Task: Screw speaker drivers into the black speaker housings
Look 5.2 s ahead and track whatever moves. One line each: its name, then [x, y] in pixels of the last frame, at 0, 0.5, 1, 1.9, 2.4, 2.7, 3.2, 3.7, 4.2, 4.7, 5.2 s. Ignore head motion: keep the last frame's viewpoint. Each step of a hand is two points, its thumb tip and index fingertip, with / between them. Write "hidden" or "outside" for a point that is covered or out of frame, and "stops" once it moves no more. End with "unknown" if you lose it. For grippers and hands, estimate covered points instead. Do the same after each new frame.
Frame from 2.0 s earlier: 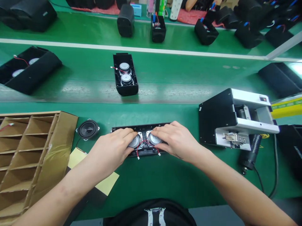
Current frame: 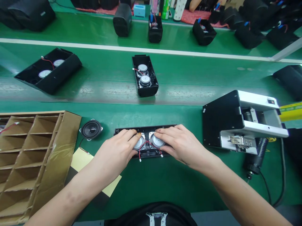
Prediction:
silver-backed speaker driver: [139, 142] hidden hidden hidden hidden [194, 185] stops
silver-backed speaker driver: [157, 140] [192, 173] stops
black speaker housing: [147, 142] [147, 141] [148, 151] [158, 164] [168, 167] [167, 167] [166, 168] [172, 170] [169, 165] stops
black electric screwdriver: [257, 158] [257, 158] [269, 158] outside hidden hidden hidden hidden hidden outside outside
left hand: [134, 146]/[140, 136] [149, 154]/[158, 138] [151, 158]/[164, 150] [159, 174]/[172, 162] [168, 175]/[186, 167] [169, 174]/[188, 167] [168, 175]/[186, 165] [184, 173]/[186, 158] stops

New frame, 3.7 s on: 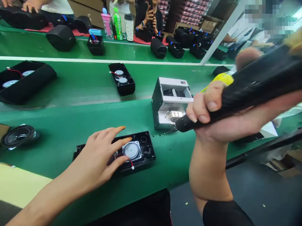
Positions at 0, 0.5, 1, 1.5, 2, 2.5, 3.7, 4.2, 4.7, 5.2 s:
black speaker housing: [116, 156] [117, 154] [117, 154] [117, 154] [117, 154] [117, 153] [113, 156] [120, 158] [126, 155] [125, 156]
black electric screwdriver: hidden [163, 101] [150, 106] [146, 107] [146, 109] [147, 105] [253, 69] [234, 76] hidden [91, 117]
left hand: [125, 154]/[130, 141] [131, 157]/[132, 142] [131, 156]/[132, 143] [131, 156]/[132, 143] [131, 156]/[132, 143] [131, 155]/[132, 143] [118, 167]/[127, 150] [125, 171]/[131, 146] [136, 159]/[127, 141] [137, 160]/[124, 144]

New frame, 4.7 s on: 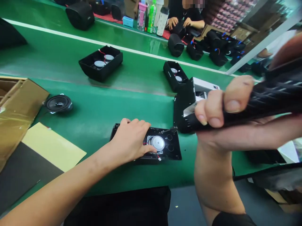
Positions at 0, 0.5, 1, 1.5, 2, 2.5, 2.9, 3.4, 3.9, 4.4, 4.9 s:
black electric screwdriver: [264, 97] [194, 91] [185, 93] [182, 96] [184, 95] outside outside outside outside [194, 74] [173, 82]
left hand: [155, 149]/[148, 131] [156, 150]/[146, 133] [157, 151]/[145, 134] [155, 151]/[145, 134] [151, 148]/[146, 133] [134, 137]/[138, 125] [129, 143]/[135, 134] [131, 145]/[136, 135] [130, 147]/[136, 136] [134, 149]/[137, 136] [134, 149]/[137, 136]

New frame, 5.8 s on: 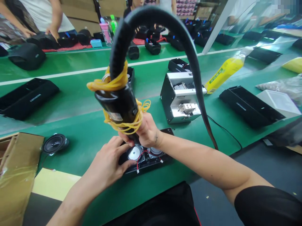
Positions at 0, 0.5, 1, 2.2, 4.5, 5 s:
black electric screwdriver: [122, 113] [141, 94] [265, 51] [263, 55] [253, 51] [254, 51]
black speaker housing: [27, 99] [27, 99] [27, 99] [27, 99] [105, 107] [111, 112]
left hand: [133, 158]/[135, 147] [135, 159]/[136, 146] [132, 159]/[134, 145] [129, 157]/[121, 137] [91, 116]/[91, 117] unknown
right hand: [132, 123]/[128, 131] [157, 109]/[140, 114] [298, 47]/[235, 52] outside/[233, 56] [297, 45]/[226, 58] [282, 50]/[223, 58]

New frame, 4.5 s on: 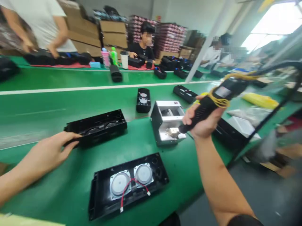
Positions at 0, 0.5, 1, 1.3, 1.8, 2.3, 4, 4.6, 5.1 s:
black speaker housing: [128, 184] [128, 184] [131, 184] [133, 181] [136, 179] [136, 178] [128, 187] [136, 180] [136, 179]
black electric screwdriver: [215, 102] [215, 103] [217, 111] [215, 130] [74, 157] [75, 155] hidden [66, 168] [71, 166]
black speaker housing: [97, 129] [102, 134] [108, 139] stops
right hand: [237, 107]/[199, 101] [230, 107]/[197, 101] [239, 116]/[198, 105] unknown

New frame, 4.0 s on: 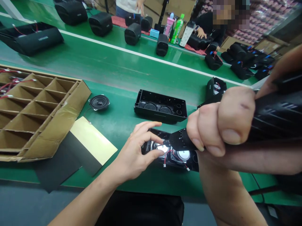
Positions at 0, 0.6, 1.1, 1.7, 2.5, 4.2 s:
black electric screwdriver: hidden [193, 100] [182, 103] [183, 103] [185, 97] outside
left hand: [163, 150]/[162, 145] [160, 151]/[156, 133] [161, 151]/[155, 133] [159, 150]/[154, 134] [154, 146]/[152, 134] [181, 174]/[186, 154]

